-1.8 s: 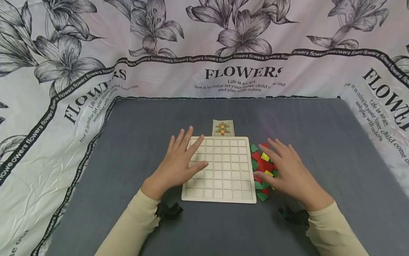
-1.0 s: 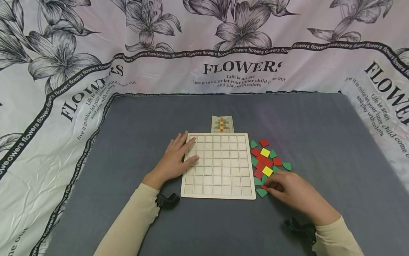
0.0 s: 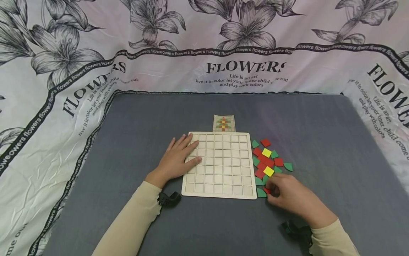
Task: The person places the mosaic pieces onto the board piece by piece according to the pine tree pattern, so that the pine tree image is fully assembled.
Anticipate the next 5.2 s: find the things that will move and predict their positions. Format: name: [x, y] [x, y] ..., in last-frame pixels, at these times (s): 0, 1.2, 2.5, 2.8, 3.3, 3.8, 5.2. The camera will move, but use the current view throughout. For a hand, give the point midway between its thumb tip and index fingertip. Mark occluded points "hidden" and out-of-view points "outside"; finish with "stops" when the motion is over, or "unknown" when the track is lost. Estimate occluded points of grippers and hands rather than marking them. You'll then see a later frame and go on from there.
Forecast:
red triangle tile: [267, 191] [235, 151] [217, 138] stops
right hand: [269, 193] [238, 154] [221, 140] [220, 140] [219, 141] [219, 141] [227, 142]

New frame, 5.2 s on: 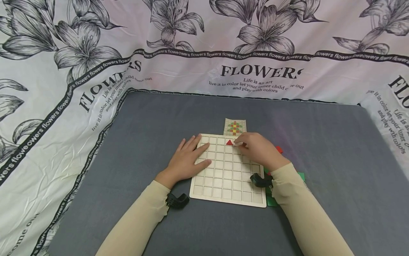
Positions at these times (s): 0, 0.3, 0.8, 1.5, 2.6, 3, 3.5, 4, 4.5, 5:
red square tile: [279, 149] [279, 149] [278, 149] [277, 150] [273, 146] [271, 144] [267, 140] [247, 141] [233, 145] [229, 149]
right hand: [239, 146] [249, 146] [267, 146] [278, 149] [273, 149] [273, 147] [268, 143] [248, 144] [235, 149] [232, 151]

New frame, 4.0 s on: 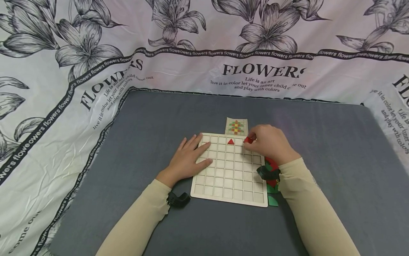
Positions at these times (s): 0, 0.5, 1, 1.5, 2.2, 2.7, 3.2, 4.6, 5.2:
red square tile: [249, 140] [234, 145] [230, 148] stops
green quarter-circle tile: hidden hidden hidden hidden hidden hidden hidden [268, 151] [255, 145]
right hand: [250, 144] [237, 149] [233, 151] [232, 151] [233, 151] [246, 148] [264, 150] [271, 151] [260, 145]

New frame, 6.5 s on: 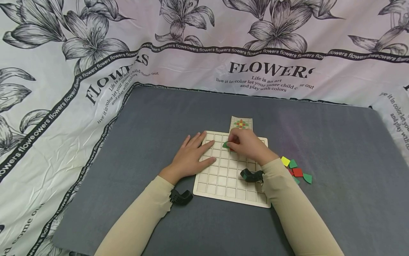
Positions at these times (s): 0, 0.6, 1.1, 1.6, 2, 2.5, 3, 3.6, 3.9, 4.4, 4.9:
green quarter-circle tile: hidden hidden hidden hidden hidden [272, 167] [272, 166] [268, 155] [260, 150] [247, 144] [243, 147]
right hand: [231, 144] [229, 148] [234, 148] [249, 150] [264, 157] [272, 168] [273, 167] [269, 156] [262, 151] [250, 145] [247, 148]

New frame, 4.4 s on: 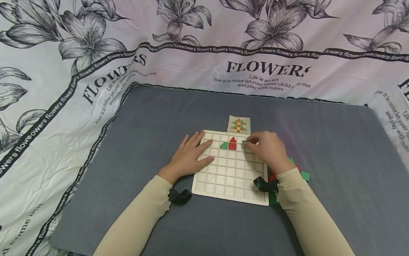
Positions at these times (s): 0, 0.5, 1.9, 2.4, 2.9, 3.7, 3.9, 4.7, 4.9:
yellow square tile: [283, 179] [283, 179] [283, 179] [283, 179] [283, 179] [283, 178] [283, 178] [271, 165] [261, 161]
right hand: [248, 144] [244, 147] [258, 147] [270, 159] [284, 175] [287, 183] [289, 183] [277, 171] [264, 165]

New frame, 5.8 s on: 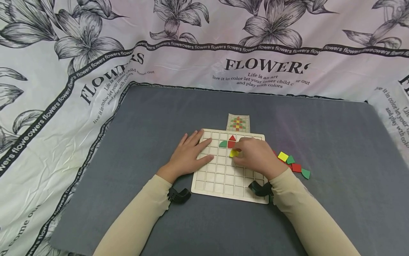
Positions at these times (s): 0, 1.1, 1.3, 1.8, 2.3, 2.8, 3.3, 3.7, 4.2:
red square tile: [272, 155] [272, 155] [272, 155] [272, 155] [272, 155] [271, 155] [271, 154] [268, 148] [240, 148]
right hand: [237, 155] [238, 156] [243, 158] [258, 157] [268, 158] [271, 157] [273, 158] [270, 152] [243, 151]

